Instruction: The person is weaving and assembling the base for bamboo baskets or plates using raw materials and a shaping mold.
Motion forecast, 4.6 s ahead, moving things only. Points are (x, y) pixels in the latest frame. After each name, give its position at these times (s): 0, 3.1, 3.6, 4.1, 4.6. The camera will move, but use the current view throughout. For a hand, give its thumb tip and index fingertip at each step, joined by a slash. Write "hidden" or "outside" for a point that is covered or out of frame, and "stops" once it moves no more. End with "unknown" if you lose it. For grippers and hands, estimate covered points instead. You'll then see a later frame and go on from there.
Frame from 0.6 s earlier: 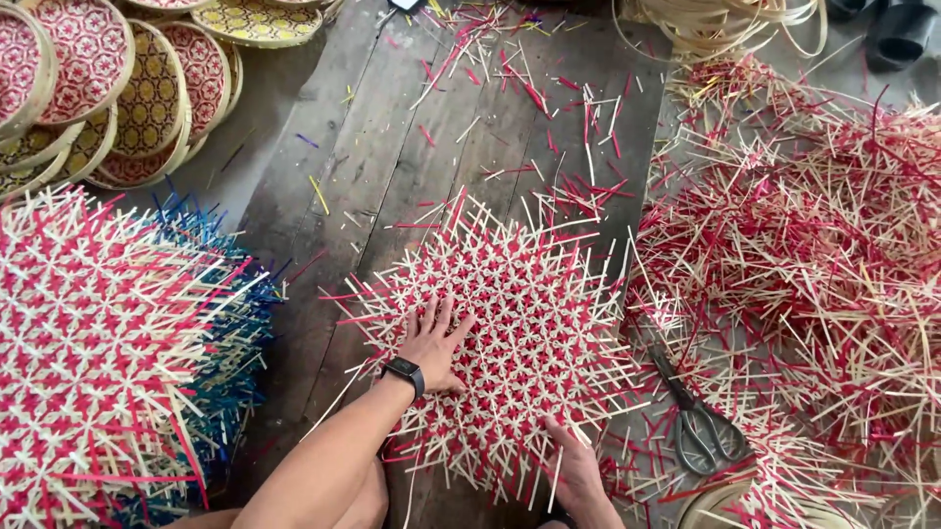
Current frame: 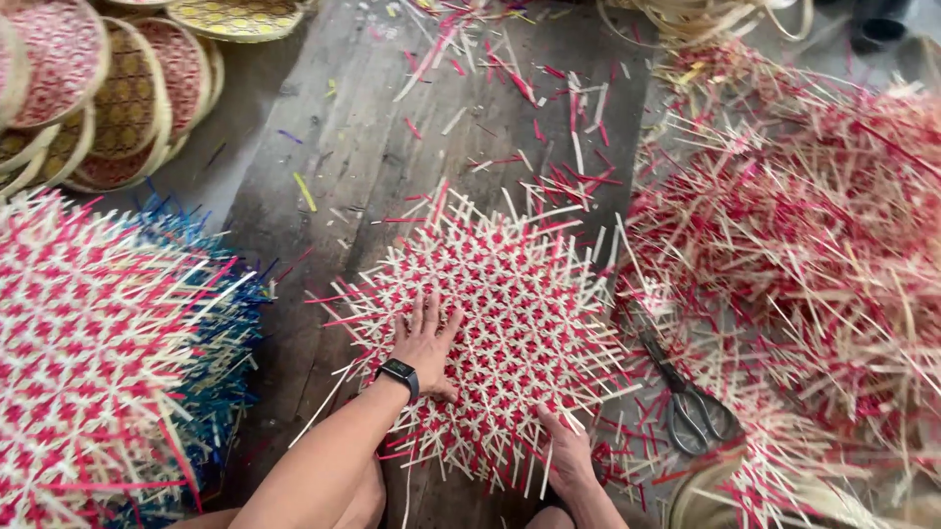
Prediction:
red and cream woven bamboo mat: (482, 338) (484, 304) stops
bamboo rim hoop: hidden (512, 183) (499, 252) (488, 308) (478, 356)
left hand: (455, 405)/(458, 307) (394, 213)/(428, 224) (409, 208)/(418, 248) (393, 216)/(409, 245) (393, 239)/(387, 269)

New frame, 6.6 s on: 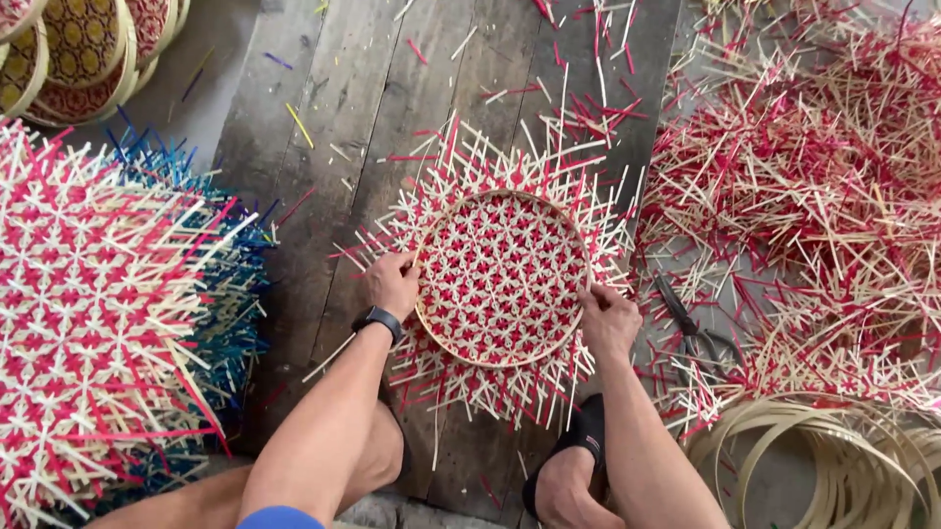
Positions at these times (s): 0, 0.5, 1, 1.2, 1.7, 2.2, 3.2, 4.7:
red and cream woven bamboo mat: (500, 276) (500, 276) (500, 276) (500, 276) (500, 276) (500, 276) (509, 295) (495, 293)
bamboo rim hoop: (501, 278) (501, 286) (507, 283) (508, 282) (512, 288) (520, 291) (507, 302) (494, 296)
left hand: (418, 269)/(415, 254) (414, 266)/(413, 249) (427, 269)/(420, 254) (432, 266)/(425, 253) (473, 236)/(468, 212) (508, 203)/(523, 201) (473, 207)/(462, 218) (415, 245)/(419, 263)
right hand: (584, 293)/(595, 286) (587, 291)/(596, 293) (591, 299)/(603, 296) (590, 296)/(600, 295) (506, 330)/(542, 278) (502, 295)/(512, 252) (578, 232)/(575, 257) (562, 307)/(571, 315)

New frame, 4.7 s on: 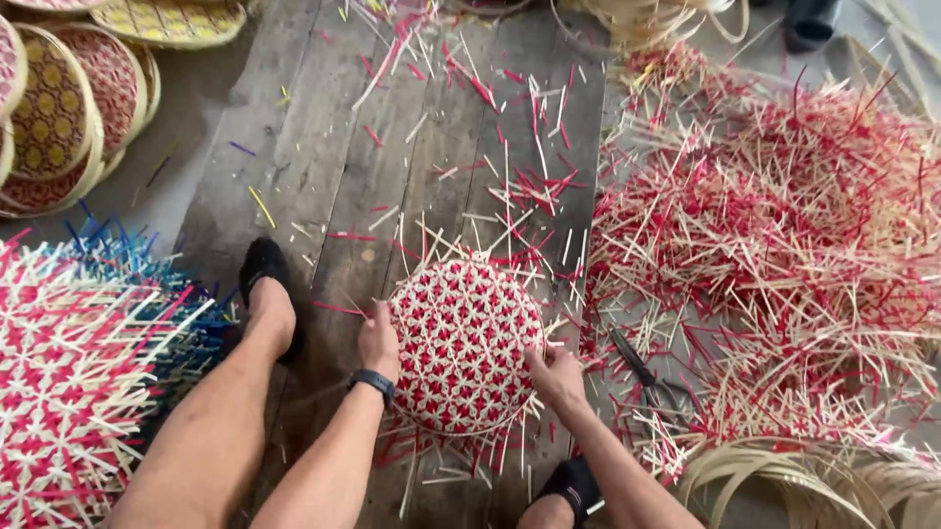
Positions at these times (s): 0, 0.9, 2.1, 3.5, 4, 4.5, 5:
red and cream woven bamboo mat: (465, 345) (502, 372) (486, 341) (478, 356) (482, 356) (484, 353) (491, 356)
bamboo rim hoop: (465, 348) (495, 379) (491, 347) (485, 361) stops
round wooden mold with two handles: hidden (493, 377) (491, 345) (485, 359) stops
large black scissors: (650, 382) (644, 382) (772, 449) (577, 375) (582, 371) (577, 364) (585, 364)
left hand: (384, 306)/(390, 322) (431, 351)/(414, 314) (503, 398)/(516, 308) (499, 395)/(504, 309) (493, 404)/(515, 320) (513, 399)/(476, 317) (494, 415)/(492, 322)
right hand: (530, 352)/(540, 359) (639, 387)/(634, 385) (783, 452)/(790, 449) (587, 399)/(605, 383) (594, 377)/(609, 366) (584, 366)/(602, 354) (597, 371)/(609, 359)

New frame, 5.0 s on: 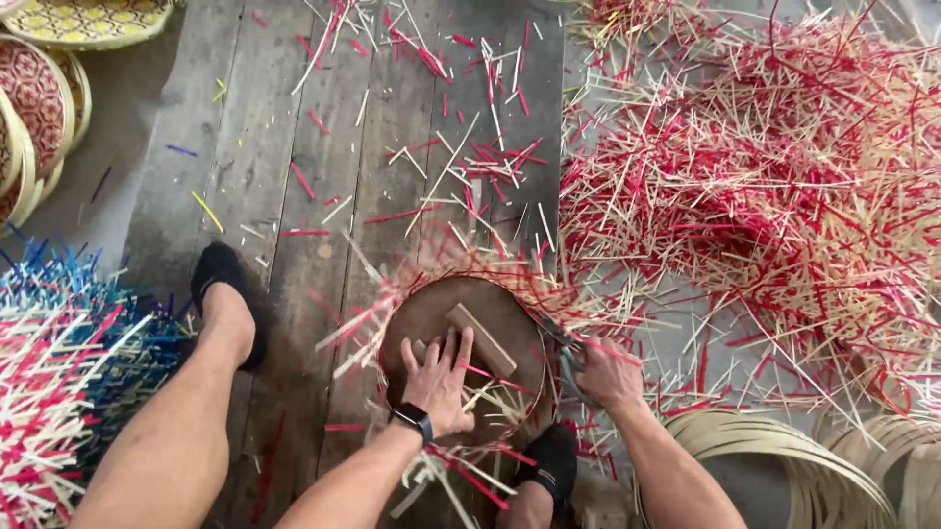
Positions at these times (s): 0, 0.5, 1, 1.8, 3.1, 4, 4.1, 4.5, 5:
left hand: (471, 417)/(462, 322) (463, 417)/(472, 324) (504, 399)/(466, 318) (482, 422)/(490, 331) (457, 399)/(491, 378) (511, 365)/(437, 328) (512, 374)/(443, 326) (513, 395)/(456, 326) (499, 414)/(464, 332)
right hand: (580, 360)/(592, 347) (574, 355)/(581, 339) (587, 358)/(595, 349) (575, 344)/(572, 331) (592, 364)/(600, 336) (580, 361)/(594, 344) (575, 364)/(599, 344) (579, 360)/(594, 358) (581, 369)/(589, 354)

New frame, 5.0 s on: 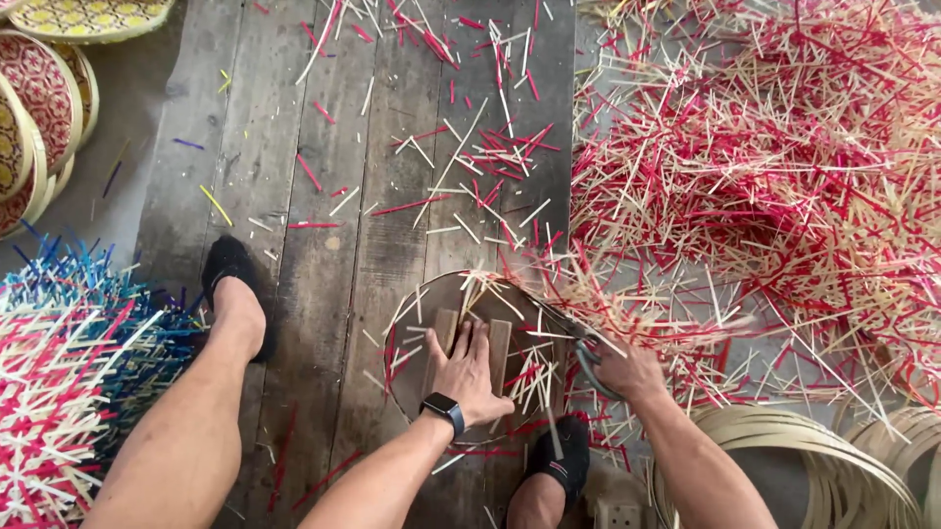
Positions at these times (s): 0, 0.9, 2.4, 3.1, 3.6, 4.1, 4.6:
bamboo rim hoop: (470, 357) (469, 363) (463, 368) stops
round wooden mold with two handles: (470, 356) (469, 362) (463, 368) stops
large black scissors: (585, 350) (566, 345) (674, 389) (784, 270) (638, 323) (628, 327) (628, 327)
left hand: (510, 406)/(474, 324) (484, 417)/(487, 338) (532, 419)/(537, 338) (536, 387)/(536, 382) (508, 250)/(497, 251) (497, 298)/(487, 296) (402, 322)/(395, 325)
right hand: (593, 360)/(601, 345) (581, 347)/(593, 324) (651, 397)/(672, 401) (759, 264)/(800, 291) (605, 357)/(627, 343) (539, 375)/(544, 379) (539, 392)/(547, 404)

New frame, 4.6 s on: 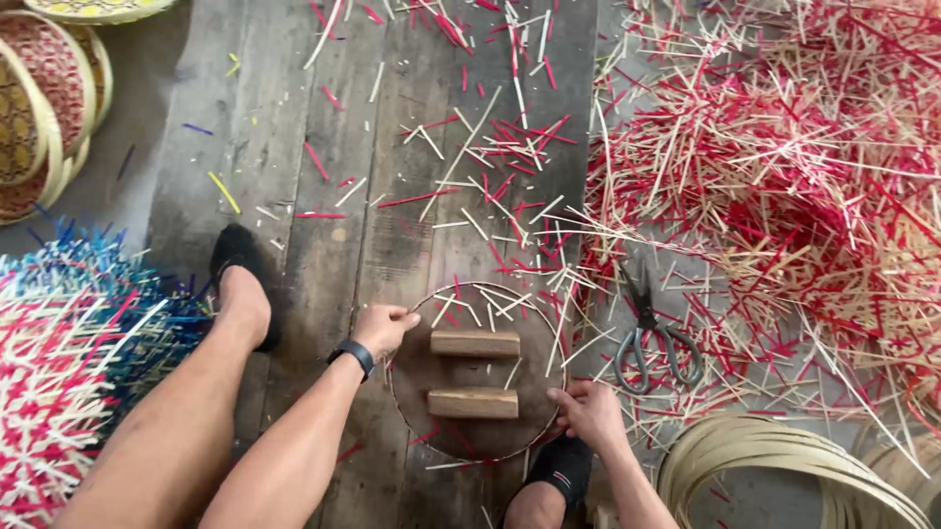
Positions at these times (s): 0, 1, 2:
bamboo rim hoop: (475, 372) (486, 356) (459, 330)
round wooden mold with two handles: (475, 372) (484, 355) (477, 343)
left hand: (417, 314)/(411, 316) (412, 376)/(418, 378) (430, 406)/(411, 370)
right hand: (551, 395)/(559, 407) (566, 383)/(563, 381) (459, 371)/(477, 347)

